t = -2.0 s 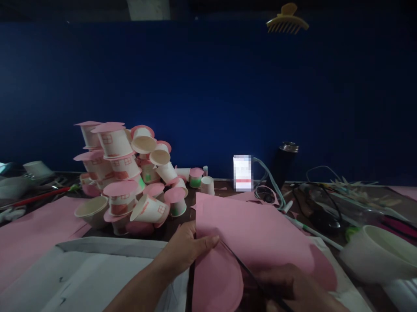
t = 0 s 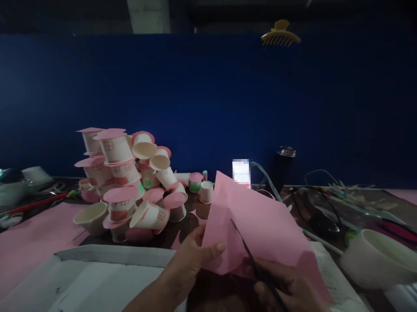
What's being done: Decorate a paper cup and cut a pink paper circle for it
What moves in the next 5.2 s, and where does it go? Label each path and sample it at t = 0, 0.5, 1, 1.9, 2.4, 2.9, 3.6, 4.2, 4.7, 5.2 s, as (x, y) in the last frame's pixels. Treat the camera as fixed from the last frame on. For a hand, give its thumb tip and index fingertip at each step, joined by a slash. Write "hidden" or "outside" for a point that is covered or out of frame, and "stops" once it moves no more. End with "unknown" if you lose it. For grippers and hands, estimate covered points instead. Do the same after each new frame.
large pink paper sheet: (261, 232) (255, 235) (255, 237) (257, 242) (260, 239) (260, 244) (262, 245) (263, 245) stops
pink paper circle: (223, 245) (220, 251) (218, 253) (216, 250) (219, 234) (217, 243) (218, 244) (217, 242) (216, 242) (218, 246)
left hand: (228, 244)/(224, 225) (227, 246)/(227, 235) (223, 250)/(226, 236) (220, 243)/(219, 230) (223, 236)/(224, 235) (226, 239)/(232, 239) (224, 241)/(228, 239) (224, 238)/(228, 238) (223, 239)/(221, 239) (226, 244)/(225, 243)
right hand: (250, 282)/(237, 267) (250, 291)/(241, 269) (251, 290)/(243, 279) (253, 285)/(251, 296) (249, 272)/(238, 259) (247, 278)/(237, 268) (248, 278)/(240, 273) unknown

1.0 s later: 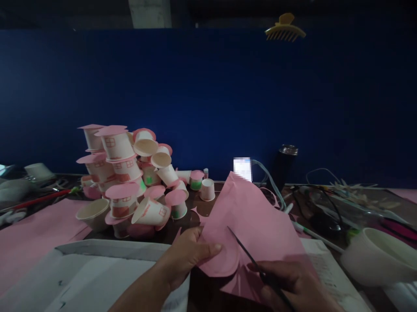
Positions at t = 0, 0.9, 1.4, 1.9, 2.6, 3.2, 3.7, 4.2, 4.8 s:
black scissors: (260, 270) (260, 271) (256, 261) (254, 266) (255, 265) stops
large pink paper sheet: (257, 234) (258, 239) (261, 236) (261, 241) (263, 242) (265, 243) (265, 244) stops
pink paper circle: (219, 250) (217, 246) (220, 231) (218, 239) stops
left hand: (225, 247)/(227, 233) (221, 240)/(220, 227) (224, 233)/(225, 232) (227, 235)/(233, 236) (226, 238)/(229, 236) (225, 235)/(229, 235) (224, 236)/(222, 236) (227, 241)/(225, 239) (228, 239)/(226, 239)
right hand: (251, 285)/(243, 275) (253, 281)/(252, 291) (250, 268)/(239, 256) (248, 275)/(238, 264) (249, 275)/(241, 270) unknown

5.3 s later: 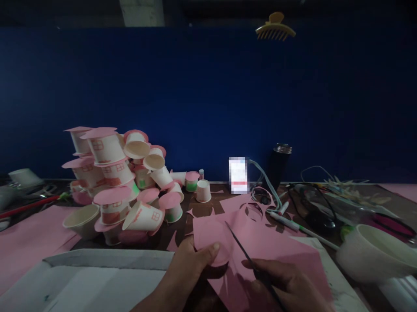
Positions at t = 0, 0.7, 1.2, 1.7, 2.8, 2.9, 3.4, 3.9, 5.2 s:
pink paper circle: (213, 244) (211, 247) (215, 251) (215, 250) (217, 251) (217, 251) (217, 249) (219, 252) (215, 239)
left hand: (222, 242)/(221, 240) (219, 239)/(219, 237) (223, 246)/(221, 243) (221, 243)/(221, 240) (225, 247)/(225, 253) (224, 246)/(223, 252) (224, 246)/(227, 250) (225, 248)/(225, 247) (219, 237)/(223, 242)

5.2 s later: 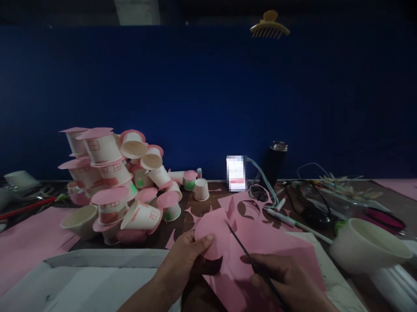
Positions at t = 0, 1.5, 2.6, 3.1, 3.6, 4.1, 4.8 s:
pink paper circle: (212, 236) (210, 244) (210, 246) (210, 248) (208, 244) (207, 245) (212, 252)
left hand: (216, 233)/(220, 239) (219, 237)/(221, 239) (217, 239)/(220, 236) (220, 240)/(226, 233) (217, 235)/(219, 235) (217, 237)/(218, 239) (222, 246)/(223, 242)

